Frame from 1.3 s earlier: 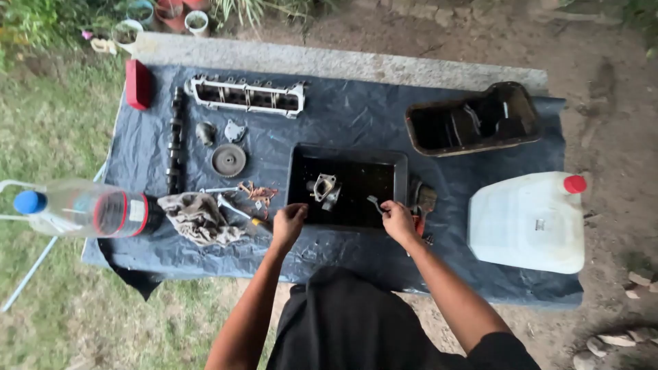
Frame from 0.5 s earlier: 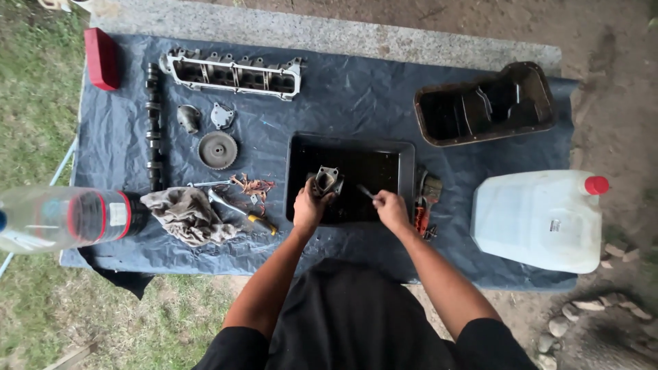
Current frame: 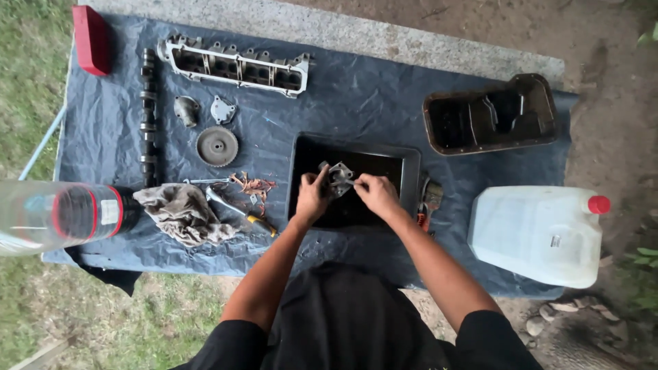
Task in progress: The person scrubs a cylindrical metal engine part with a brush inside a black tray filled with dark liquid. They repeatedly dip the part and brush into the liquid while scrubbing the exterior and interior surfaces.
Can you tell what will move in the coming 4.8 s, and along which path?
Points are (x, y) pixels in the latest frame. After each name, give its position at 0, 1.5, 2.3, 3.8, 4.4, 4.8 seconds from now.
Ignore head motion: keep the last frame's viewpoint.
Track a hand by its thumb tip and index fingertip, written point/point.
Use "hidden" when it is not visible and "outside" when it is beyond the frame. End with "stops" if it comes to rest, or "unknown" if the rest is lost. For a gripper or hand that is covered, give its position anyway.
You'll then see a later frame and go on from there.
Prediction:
small cylindrical metal engine housing: (337, 180) (350, 182) stops
small scrubbing brush: (351, 182) (363, 186) (362, 188) (365, 193) (384, 198) (370, 185)
left hand: (333, 192)/(327, 167) (348, 204)/(346, 169) (341, 201)/(345, 165) (345, 204)/(344, 164) (350, 202)/(343, 165) (352, 199)/(343, 166)
right hand: (356, 186)/(356, 184) (369, 200)/(365, 185) (366, 189)/(368, 189) (367, 197)/(369, 196) (388, 207)/(390, 205) (378, 193)/(379, 194)

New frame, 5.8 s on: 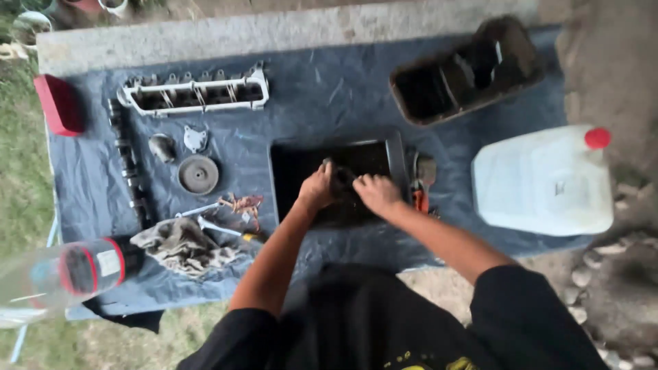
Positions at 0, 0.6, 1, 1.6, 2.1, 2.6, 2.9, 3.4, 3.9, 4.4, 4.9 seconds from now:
small cylindrical metal engine housing: (340, 179) (339, 179) (339, 180) (342, 177) (341, 177) (345, 181) (337, 183) (320, 176) (324, 180) stops
small scrubbing brush: (355, 181) (352, 185) (369, 188) (354, 181) (354, 179) (356, 180) (372, 194) (344, 190) (338, 189) (349, 182) (338, 195)
left hand: (339, 198)/(328, 163) (336, 200)/(328, 162) (344, 202)/(328, 165) (346, 198)/(332, 165) (339, 194)/(331, 161) (343, 201)/(335, 167) (338, 204)/(336, 166) (337, 185)/(327, 153) (329, 174)/(324, 157) stops
right hand: (362, 185)/(360, 181) (352, 191)/(360, 193) (374, 192)/(382, 192) (357, 182)/(363, 182) (355, 181)/(362, 182) (357, 180)/(363, 180) (380, 200)/(387, 201) (348, 194)/(350, 193) (343, 194)/(347, 194) (358, 187)/(362, 189) (344, 200)/(353, 200)

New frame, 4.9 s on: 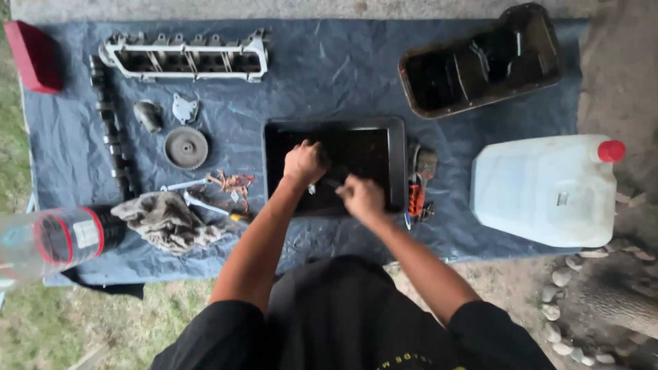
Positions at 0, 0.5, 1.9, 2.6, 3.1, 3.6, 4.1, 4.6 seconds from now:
small cylindrical metal engine housing: (320, 170) (316, 166) (316, 170) (317, 169) (319, 167) (317, 159) (318, 166) (307, 177)
small scrubbing brush: (334, 184) (332, 179) (329, 180) (328, 186) (348, 181) (351, 171) (339, 175) (318, 187)
left hand: (324, 159)/(319, 153) (320, 154)/(314, 153) (319, 156)/(317, 149) (322, 162)/(319, 158) (325, 158)/(319, 151) (318, 179)/(311, 151) (315, 166)/(308, 157) (303, 157)/(296, 169)
right hand: (339, 190)/(348, 191) (339, 187)/(347, 187) (341, 191)/(336, 187) (331, 190)/(339, 192) (359, 187)/(360, 184) (359, 177)/(360, 175) (349, 179)/(348, 174) (326, 188)/(327, 186)

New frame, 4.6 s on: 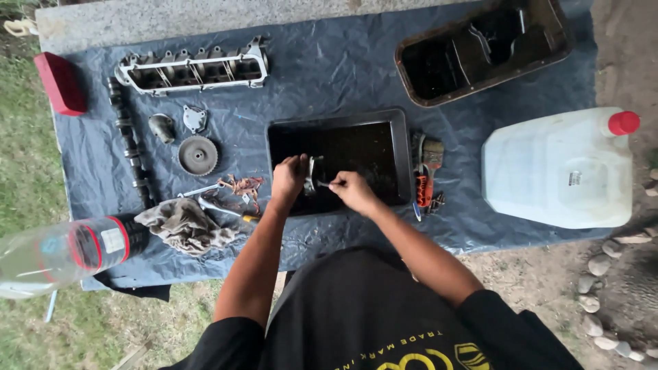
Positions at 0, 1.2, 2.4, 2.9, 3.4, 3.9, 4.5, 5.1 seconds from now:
small cylindrical metal engine housing: (311, 175) (313, 180) (321, 184) (317, 186) (325, 185) (328, 177) (347, 180) (341, 182)
small scrubbing brush: (324, 184) (327, 192) (330, 183) (333, 182) (336, 181) (345, 182) (362, 184) (356, 186)
left hand: (306, 155)/(301, 168) (300, 164)/(298, 177) (319, 169)/(313, 176) (320, 175)/(318, 173) (322, 177)/(323, 171) (333, 196)/(316, 174) (351, 194)/(345, 178) (337, 176)/(328, 168)
right hand: (332, 184)/(332, 183) (333, 195)/(335, 195) (331, 183)/(333, 185) (333, 196)/(333, 188) (338, 180)/(341, 183) (347, 182)/(351, 186) (371, 184)/(372, 194) (363, 184)/(363, 196)

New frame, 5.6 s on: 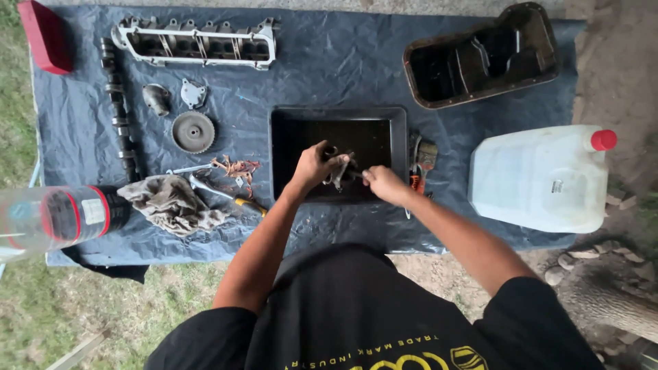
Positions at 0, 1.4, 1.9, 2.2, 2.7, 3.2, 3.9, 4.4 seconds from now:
small cylindrical metal engine housing: (339, 168) (337, 161) (345, 160) (327, 161) (329, 159) (326, 158) (318, 152) (315, 149)
small scrubbing brush: (357, 174) (369, 172) (358, 183) (355, 171) (345, 177) (342, 171) (335, 161) (333, 169)
left hand: (348, 159)/(335, 153) (321, 133)/(331, 139) (334, 147)/(333, 143) (326, 148)/(316, 152) (337, 151)/(321, 153) (332, 143)/(318, 148) (319, 133)/(308, 140) (313, 131)/(303, 137)
right hand: (364, 171)/(366, 183) (376, 179)/(377, 174) (369, 188)/(368, 191) (365, 179)/(367, 177) (353, 183)/(354, 185) (347, 175)/(349, 177) (341, 163)/(341, 163) (346, 179)/(345, 178)

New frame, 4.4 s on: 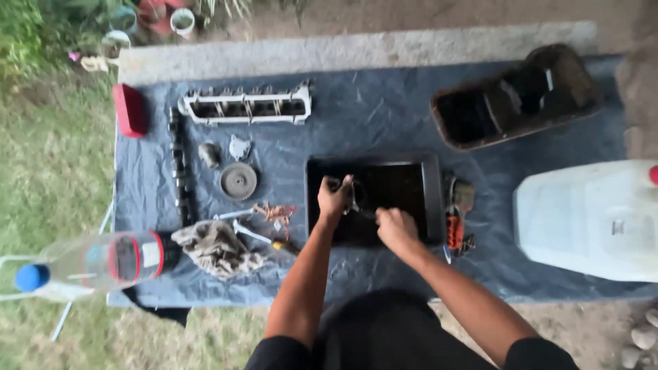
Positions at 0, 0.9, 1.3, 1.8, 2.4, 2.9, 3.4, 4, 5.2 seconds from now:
small cylindrical metal engine housing: (350, 193) (353, 200) (352, 198) (371, 212) (355, 203) (358, 205) (360, 205) (373, 210) (360, 212)
small scrubbing brush: (368, 213) (368, 214) (397, 214) (385, 205) (372, 198) (381, 192) (377, 198) (386, 190) (378, 202)
left hand: (347, 177)/(338, 183) (353, 189)/(342, 193) (336, 223)/(341, 205) (357, 218)/(361, 195) (354, 220)/(350, 193) (355, 222)/(350, 194) (354, 222)/(349, 190) (365, 222)/(374, 211) (376, 225)/(345, 207)
right hand: (381, 223)/(380, 221) (372, 219)/(374, 221) (407, 220)/(406, 220) (389, 206)/(389, 206) (377, 203)/(378, 203) (390, 200)/(392, 201) (388, 200)/(385, 204) (402, 198)/(400, 201) (389, 209)/(390, 209)

